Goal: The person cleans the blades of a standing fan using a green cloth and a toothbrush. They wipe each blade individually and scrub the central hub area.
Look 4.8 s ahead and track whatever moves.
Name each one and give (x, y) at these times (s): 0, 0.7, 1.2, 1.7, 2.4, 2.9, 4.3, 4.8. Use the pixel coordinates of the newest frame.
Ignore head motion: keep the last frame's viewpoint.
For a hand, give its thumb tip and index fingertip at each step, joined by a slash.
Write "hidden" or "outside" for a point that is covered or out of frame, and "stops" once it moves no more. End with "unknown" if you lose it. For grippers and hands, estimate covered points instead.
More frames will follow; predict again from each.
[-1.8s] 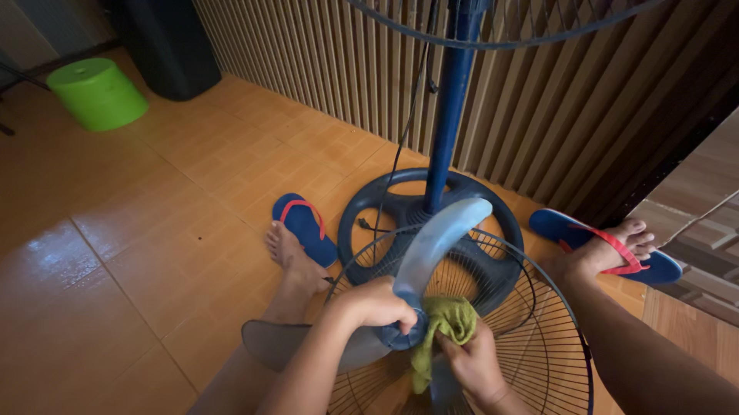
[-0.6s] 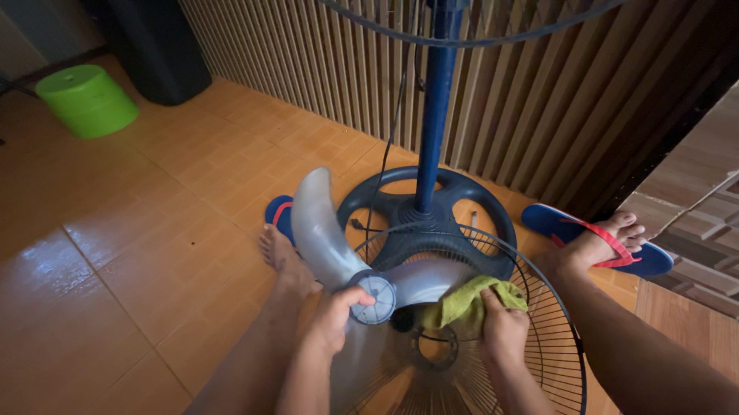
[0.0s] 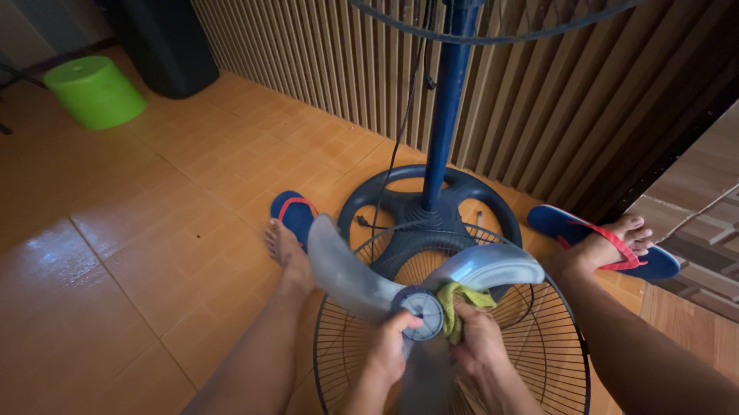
translucent three-blade fan propeller: (417, 314) (413, 313) (418, 314) (415, 311) (420, 311) (388, 288) (386, 283) (413, 298)
green cloth: (458, 305) (499, 290) (454, 307) (452, 319) (455, 304) (453, 300) (452, 334) (422, 357)
left hand: (416, 320)/(418, 300) (408, 321)/(415, 301) (412, 319)/(422, 306) (410, 317)/(413, 300) (416, 315)/(422, 297) (379, 291)/(388, 276) (372, 286)/(382, 270) (397, 301)/(414, 284)
right hand: (455, 294)/(446, 290) (518, 272)/(503, 263) (452, 294)/(445, 288) (453, 300)/(446, 294) (455, 288)/(441, 281) (474, 291)/(449, 282) (462, 343)/(441, 327) (440, 335)/(427, 319)

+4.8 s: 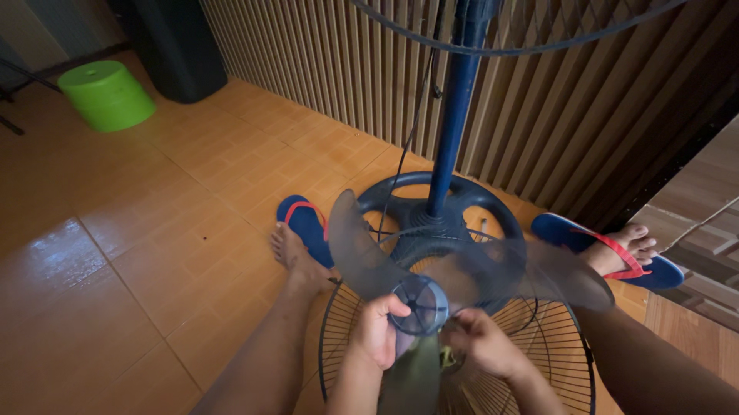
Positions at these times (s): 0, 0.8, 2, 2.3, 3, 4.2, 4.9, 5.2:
translucent three-blade fan propeller: (418, 304) (416, 300) (424, 313) (423, 314) (405, 305) (429, 336) (435, 349) (424, 343)
green cloth: (425, 363) (462, 341) (467, 334) (470, 324) (510, 309) (465, 340) (471, 315) (492, 310)
left hand: (402, 307)/(419, 291) (402, 304)/(417, 284) (421, 319)/(426, 301) (418, 320)/(425, 304) (398, 311)/(403, 295) (433, 344)/(426, 338) (438, 351)/(437, 333) (427, 343)/(426, 339)
right hand: (444, 342)/(431, 325) (479, 298)/(456, 302) (463, 314)/(448, 314) (460, 301)/(451, 301) (519, 279)/(509, 273) (445, 360)/(439, 332) (448, 332)/(449, 315) (475, 317)/(471, 297)

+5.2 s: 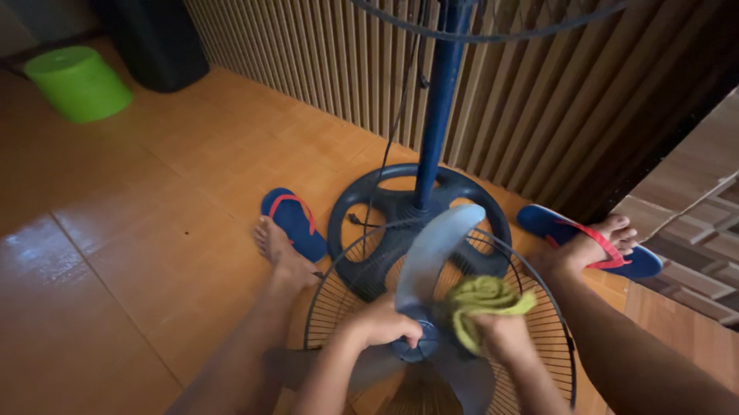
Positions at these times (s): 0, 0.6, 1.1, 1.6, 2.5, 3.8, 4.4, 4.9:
translucent three-blade fan propeller: (415, 339) (420, 334) (420, 299) (409, 299) (395, 299) (374, 296) (390, 309) (400, 314)
green cloth: (483, 305) (466, 320) (469, 315) (459, 312) (493, 303) (477, 313) (468, 313) (430, 333)
left hand: (417, 339)/(416, 335) (422, 339)/(395, 250) (410, 297)/(321, 284) (426, 305)/(416, 289) (406, 304)/(401, 291) (391, 304)/(364, 302) (409, 320)/(383, 297) (418, 336)/(398, 310)
right hand: (466, 312)/(462, 293) (445, 311)/(443, 304) (458, 296)/(454, 290) (449, 291)/(444, 283) (513, 271)/(497, 264) (480, 298)/(488, 293) (498, 284)/(469, 289) (432, 324)/(423, 292)

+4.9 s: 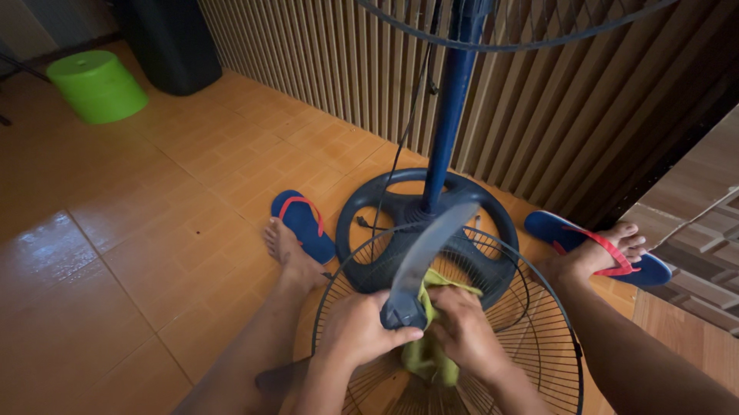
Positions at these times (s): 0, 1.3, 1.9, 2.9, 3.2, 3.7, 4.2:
translucent three-blade fan propeller: (403, 315) (398, 317) (403, 325) (396, 328) (394, 328) (404, 328) (394, 315)
green cloth: (432, 334) (430, 352) (433, 361) (439, 358) (446, 361) (442, 355) (443, 341)
left hand: (420, 336)/(400, 311) (416, 339)/(398, 315) (421, 339)/(409, 324) (405, 332)/(402, 322) (403, 329)/(400, 316) (417, 329)/(414, 320) (403, 319)/(401, 305)
right hand: (434, 325)/(425, 294) (435, 344)/(429, 337) (421, 343)/(424, 324) (424, 326)/(427, 326) (429, 328)/(427, 325) (441, 319)/(437, 312) (448, 314)/(444, 309)

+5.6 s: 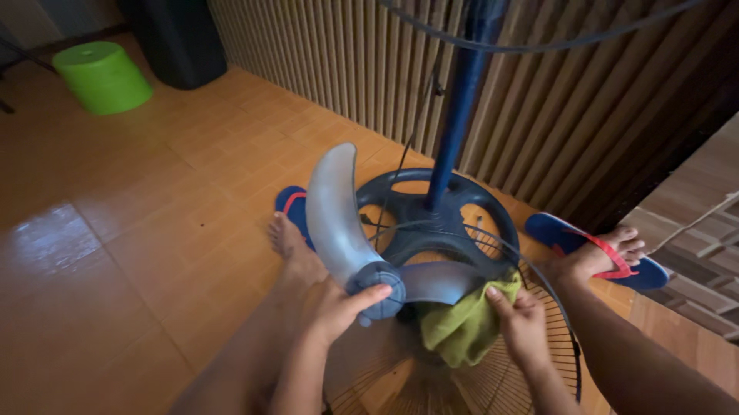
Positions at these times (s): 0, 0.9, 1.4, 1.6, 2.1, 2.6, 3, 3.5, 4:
translucent three-blade fan propeller: (378, 290) (402, 310) (379, 288) (378, 281) (394, 283) (416, 302) (413, 298) (412, 302) (420, 310)
green cloth: (468, 323) (455, 327) (478, 309) (487, 303) (463, 306) (448, 338) (478, 318) (488, 315) (445, 335)
left hand: (385, 289)/(378, 273) (413, 315)/(409, 302) (384, 281)/(382, 267) (377, 274)/(379, 265) (390, 276)/(391, 265) (419, 294)/(419, 283) (414, 294)/(416, 282) (415, 296)/(416, 284) (426, 306)/(423, 290)
right hand: (492, 291)/(485, 294) (461, 306)/(455, 302) (509, 278)/(502, 282) (519, 276)/(508, 275) (499, 284)/(468, 272) (453, 292)/(441, 289) (512, 275)/(500, 272) (529, 271)/(510, 267) (451, 289)/(435, 289)

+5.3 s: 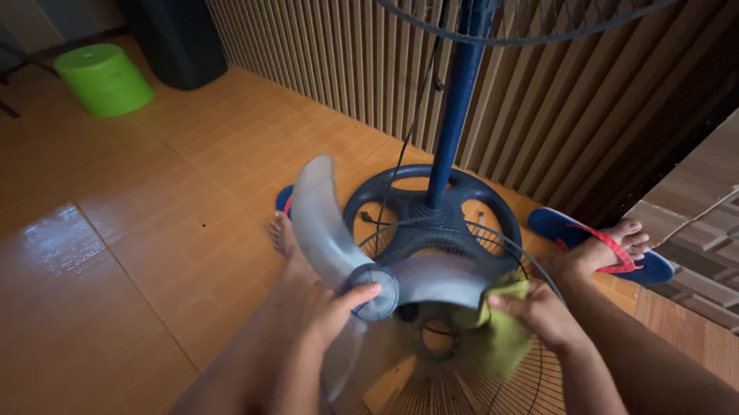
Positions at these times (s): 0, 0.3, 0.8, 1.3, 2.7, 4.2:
translucent three-blade fan propeller: (372, 293) (378, 296) (415, 289) (422, 309) (423, 319) (385, 273)
green cloth: (502, 326) (482, 364) (455, 357) (466, 352) (473, 325) (485, 317)
left hand: (372, 289)/(366, 278) (385, 293)/(378, 270) (423, 294)/(414, 278) (433, 313)/(426, 300) (437, 322)/(435, 306) (391, 263)/(388, 252)
right hand: (492, 297)/(488, 297) (464, 340)/(463, 318) (439, 335)/(441, 328) (444, 327)/(444, 314) (499, 276)/(491, 279) (501, 285)/(499, 280)

